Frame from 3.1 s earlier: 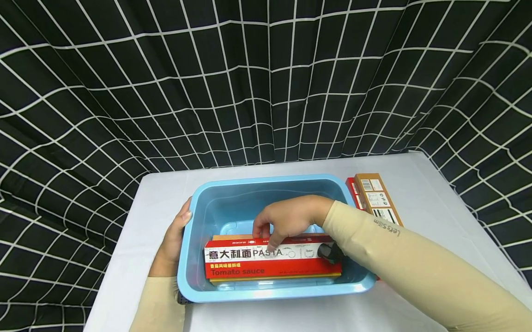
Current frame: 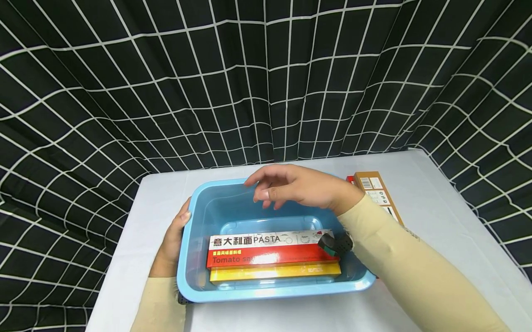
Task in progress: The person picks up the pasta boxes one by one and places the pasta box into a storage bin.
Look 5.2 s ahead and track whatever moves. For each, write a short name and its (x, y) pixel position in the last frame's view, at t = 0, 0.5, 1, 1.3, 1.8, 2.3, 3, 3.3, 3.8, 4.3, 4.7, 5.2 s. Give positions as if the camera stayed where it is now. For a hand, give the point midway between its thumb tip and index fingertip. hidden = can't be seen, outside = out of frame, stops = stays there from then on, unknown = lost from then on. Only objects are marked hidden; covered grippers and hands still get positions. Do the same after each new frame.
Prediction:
right hand: (258, 191) (270, 168) (285, 158) (296, 156) (322, 152) (335, 155) (357, 160) (366, 162) (381, 164) (398, 168) (407, 175) (411, 181)

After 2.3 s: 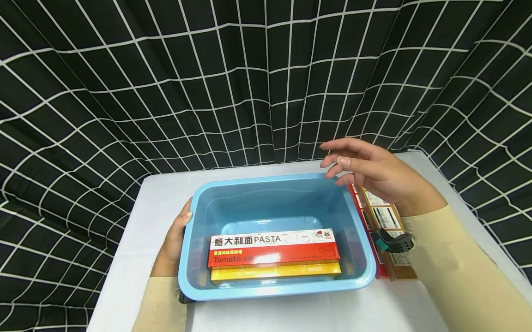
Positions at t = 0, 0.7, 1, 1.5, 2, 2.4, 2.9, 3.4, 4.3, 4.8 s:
right hand: (335, 155) (356, 161) (365, 162) (381, 165) (397, 169) (406, 175) (410, 182) (411, 189) (402, 204) (396, 209)

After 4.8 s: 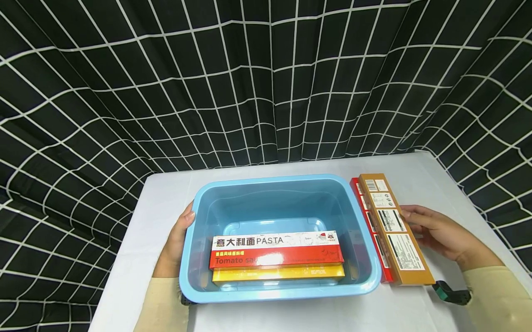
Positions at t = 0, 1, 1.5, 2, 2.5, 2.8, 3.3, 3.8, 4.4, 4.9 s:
right hand: (402, 211) (402, 215) (405, 214) (408, 212) (411, 209) (412, 206) (412, 205) (411, 204) (411, 202) (411, 199)

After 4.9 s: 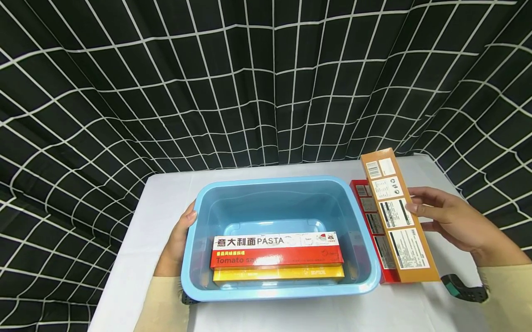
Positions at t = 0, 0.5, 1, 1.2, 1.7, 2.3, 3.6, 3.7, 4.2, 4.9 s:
right hand: (410, 200) (409, 199) (408, 199) (408, 198) (408, 195) (405, 189) (392, 186) (391, 185) (383, 180) (365, 176)

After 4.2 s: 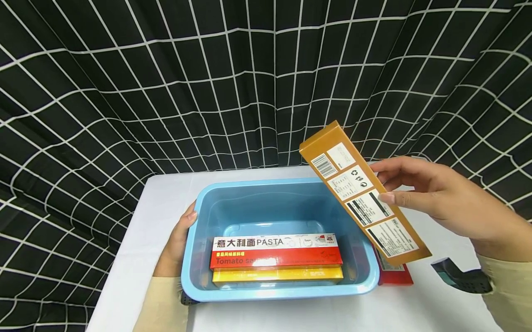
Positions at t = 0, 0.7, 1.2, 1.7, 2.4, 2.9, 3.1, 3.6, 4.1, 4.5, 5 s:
brown pasta box: (365, 198) (365, 198) (365, 198) (365, 198) (365, 198) (365, 198) (365, 198) (365, 198) (365, 198) (275, 231) (274, 228)
right hand: (382, 182) (364, 177) (344, 176) (314, 177) (284, 191) (271, 200) (272, 203) (270, 209) (269, 218) (269, 220) (265, 213)

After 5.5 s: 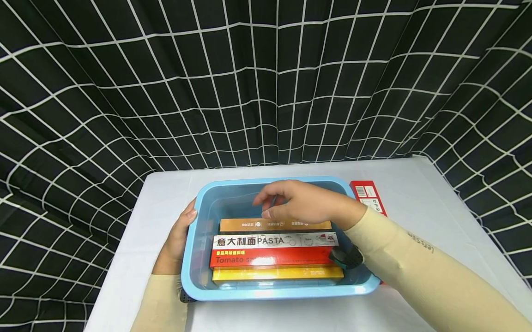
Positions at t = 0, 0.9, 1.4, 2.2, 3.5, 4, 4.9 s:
right hand: (264, 212) (268, 195) (279, 183) (301, 170) (345, 169) (362, 171) (372, 180)

